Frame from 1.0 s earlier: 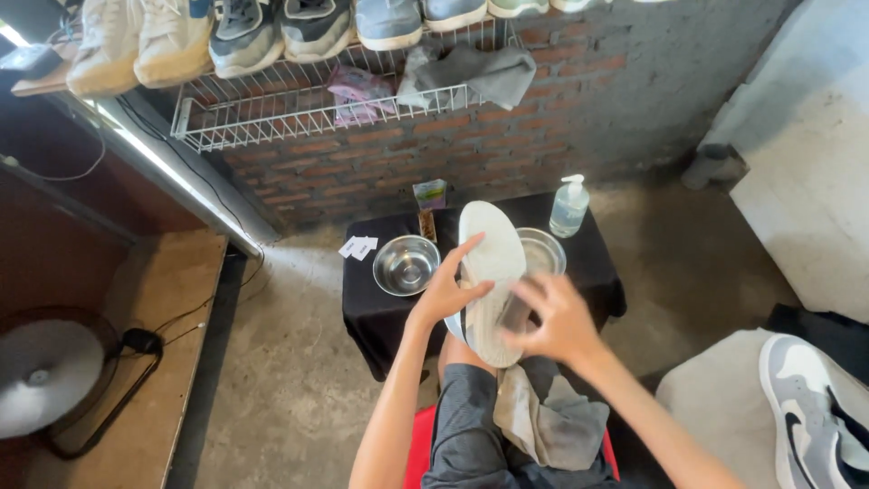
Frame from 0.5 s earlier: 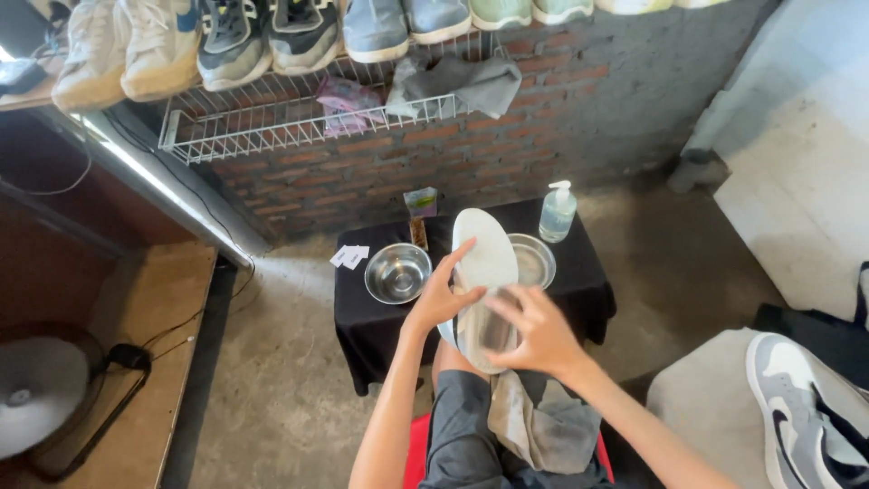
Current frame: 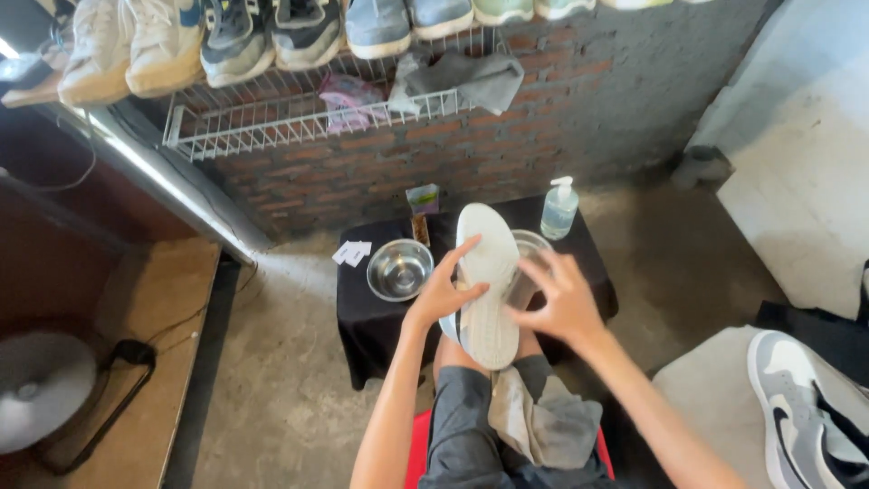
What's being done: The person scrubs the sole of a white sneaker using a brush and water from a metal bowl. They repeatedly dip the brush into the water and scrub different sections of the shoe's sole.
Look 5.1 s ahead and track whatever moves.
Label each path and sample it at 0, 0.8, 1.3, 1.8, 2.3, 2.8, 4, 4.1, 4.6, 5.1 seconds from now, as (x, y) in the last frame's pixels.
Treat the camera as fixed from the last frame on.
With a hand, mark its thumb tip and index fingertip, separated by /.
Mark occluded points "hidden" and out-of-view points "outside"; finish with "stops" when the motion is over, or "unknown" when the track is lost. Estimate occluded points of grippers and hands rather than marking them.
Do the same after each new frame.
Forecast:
dark scrubbing brush: (527, 285) (520, 332) (529, 324) (549, 314) (548, 304) (547, 305) (503, 349) (519, 327) (541, 280) (510, 307)
right hand: (502, 308)/(518, 263) (504, 364)/(502, 314) (505, 343)/(521, 299) (528, 326)/(553, 289) (521, 317)/(549, 281) (521, 328)/(545, 281) (481, 377)/(490, 331) (501, 352)/(513, 304) (516, 308)/(537, 257) (491, 337)/(497, 288)

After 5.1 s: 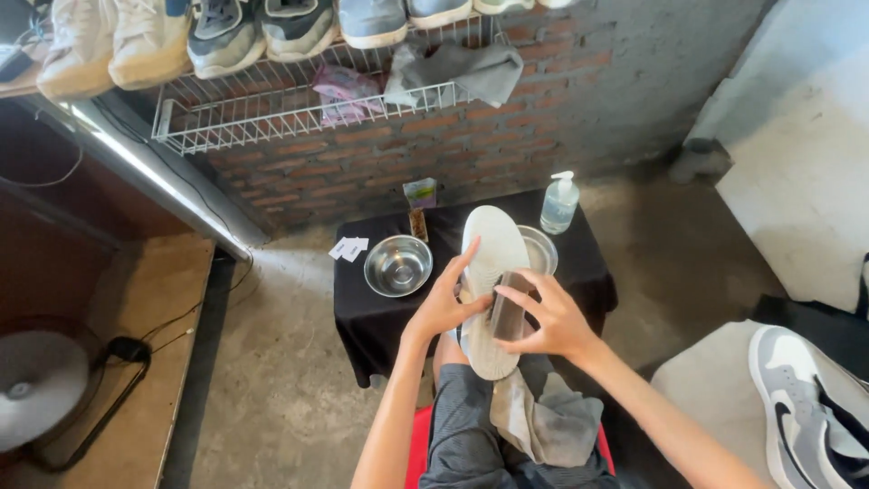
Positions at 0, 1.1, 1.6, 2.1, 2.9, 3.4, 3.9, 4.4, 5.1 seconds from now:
white-soled sneaker: (492, 291) (508, 301) (501, 301) (502, 303) (509, 301) (493, 295) (495, 298) (493, 297) (485, 296)
dark scrubbing brush: (509, 307) (513, 219) (497, 272) (497, 272) (510, 207) (524, 263) (512, 237) (499, 283) (505, 302)
left hand: (494, 302)/(478, 236) (505, 316)/(464, 231) (503, 315)/(455, 232) (504, 316)/(462, 229) (507, 316)/(467, 235) (496, 306)/(453, 229) (494, 309)/(467, 234) (485, 315)/(468, 231) (473, 288)/(479, 259)
right hand: (490, 337)/(496, 289) (496, 255)/(503, 195) (489, 261)/(492, 198) (480, 305)/(477, 248) (485, 226)/(505, 185) (493, 276)/(524, 235) (488, 268)/(502, 213) (482, 321)/(485, 266) (478, 327)/(495, 276)

